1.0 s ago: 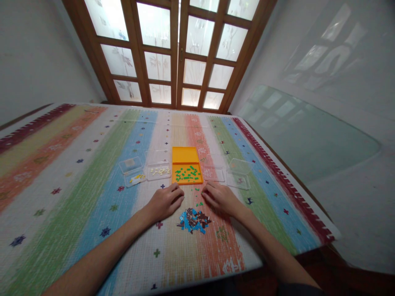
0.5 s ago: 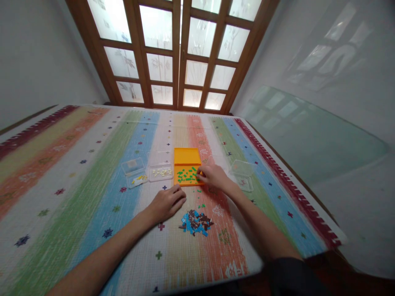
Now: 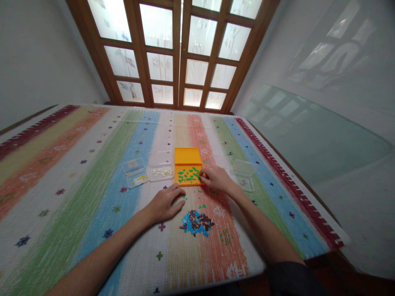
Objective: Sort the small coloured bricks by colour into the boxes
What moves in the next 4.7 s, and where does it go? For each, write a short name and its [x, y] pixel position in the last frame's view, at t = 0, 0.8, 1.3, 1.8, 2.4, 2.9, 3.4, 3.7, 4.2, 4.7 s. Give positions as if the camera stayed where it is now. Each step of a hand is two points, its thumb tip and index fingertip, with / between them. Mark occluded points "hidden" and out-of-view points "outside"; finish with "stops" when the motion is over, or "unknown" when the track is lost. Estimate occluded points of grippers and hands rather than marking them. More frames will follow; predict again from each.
small green brick: [200, 191] [199, 191] [198, 190] [191, 172] [189, 173] hidden hidden hidden hidden hidden
left hand: [183, 201]/[184, 199] [185, 197]/[184, 200] [185, 198]/[184, 200] [185, 198]/[184, 201] [185, 198]/[184, 200] [185, 198]/[184, 200] [185, 197]/[185, 200] [181, 178]/[182, 179] [182, 167]/[181, 171] [177, 165]/[176, 169]
right hand: [203, 178]/[201, 180] [201, 194]/[199, 193] [199, 192]/[198, 192] [190, 172]/[191, 171] [191, 174]/[192, 175] [191, 176]/[188, 175] [203, 177]/[199, 177] [208, 187]/[205, 188] [207, 195]/[202, 196] [208, 195]/[202, 196]

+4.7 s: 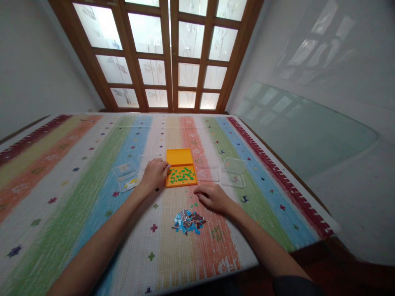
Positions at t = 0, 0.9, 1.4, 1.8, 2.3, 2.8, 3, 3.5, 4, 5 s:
left hand: [169, 167]/[168, 171] [184, 195]/[188, 195] [185, 194]/[188, 194] [186, 196]/[189, 198] [186, 199]/[190, 200] [184, 201]/[190, 198] [185, 200]/[190, 197] [185, 199]/[188, 198] [185, 199]/[188, 199] [193, 206]/[195, 207]
right hand: [200, 194]/[194, 196] [193, 202]/[190, 201] [195, 195]/[195, 200] [196, 195]/[195, 198] [194, 198]/[192, 199] [202, 205]/[198, 204] [201, 206]/[197, 205] [203, 204]/[198, 204] [204, 203]/[199, 203] [199, 205]/[197, 206]

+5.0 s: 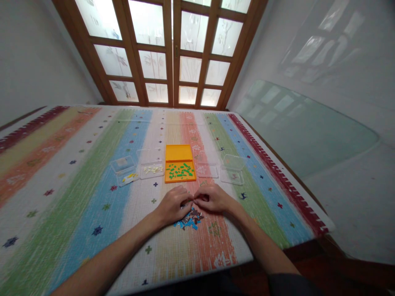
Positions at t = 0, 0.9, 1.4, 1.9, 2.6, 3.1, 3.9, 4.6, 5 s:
small green brick: [193, 199] hidden hidden hidden [187, 194] stops
left hand: [191, 201]/[193, 203] [181, 192]/[183, 194] [178, 194]/[182, 195] [180, 195]/[182, 198] [184, 197]/[185, 197] stops
right hand: [197, 201]/[195, 202] [197, 202]/[194, 203] [194, 196]/[192, 196] [192, 195]/[188, 194] stops

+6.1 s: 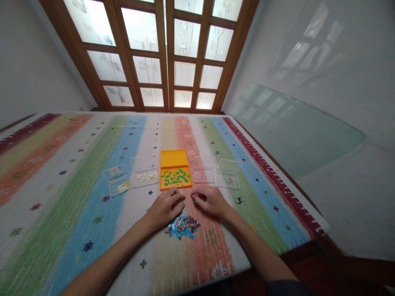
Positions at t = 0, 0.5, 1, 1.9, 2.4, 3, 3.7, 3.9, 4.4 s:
left hand: [183, 204]/[186, 201] [184, 203]/[185, 205] [183, 203]/[183, 206] [172, 196]/[172, 200] [170, 203]/[175, 208] [180, 201]/[186, 205] [175, 189]/[178, 193] [170, 177]/[172, 181] [169, 179]/[174, 179]
right hand: [195, 196]/[191, 197] [195, 196]/[192, 198] [196, 196]/[192, 198] [195, 197]/[192, 199] [186, 204]/[184, 205] [195, 195]/[191, 195] [197, 195]/[193, 196] [197, 201]/[194, 201] [198, 202]/[195, 203]

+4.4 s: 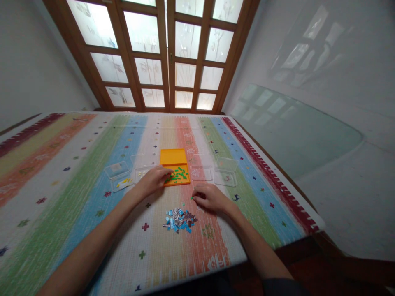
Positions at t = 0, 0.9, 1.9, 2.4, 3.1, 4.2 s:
small green brick: [183, 205] [185, 206] [191, 190] [183, 176] hidden hidden
left hand: [168, 176]/[173, 177] [184, 204]/[185, 207] [187, 196]/[190, 200] [180, 185]/[183, 187] [172, 169]/[174, 171] [174, 184]/[177, 183]
right hand: [196, 198]/[193, 200] [195, 199]/[192, 199] [200, 194]/[198, 195] [199, 194]/[197, 195] [199, 195]/[197, 196] [200, 186]/[196, 181]

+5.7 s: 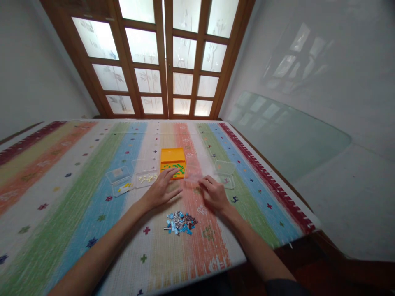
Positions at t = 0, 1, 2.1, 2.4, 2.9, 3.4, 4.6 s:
clear plastic box with hinged lid: [193, 177] [174, 182] stops
left hand: [179, 188]/[180, 171] [172, 192]/[164, 169] [174, 193]/[165, 169] [174, 193]/[166, 170] stops
right hand: [201, 186]/[196, 185] [196, 224]/[191, 220] [193, 202]/[190, 201] [193, 200]/[192, 203] [192, 197]/[191, 201] [192, 195]/[195, 199] [197, 196]/[195, 198]

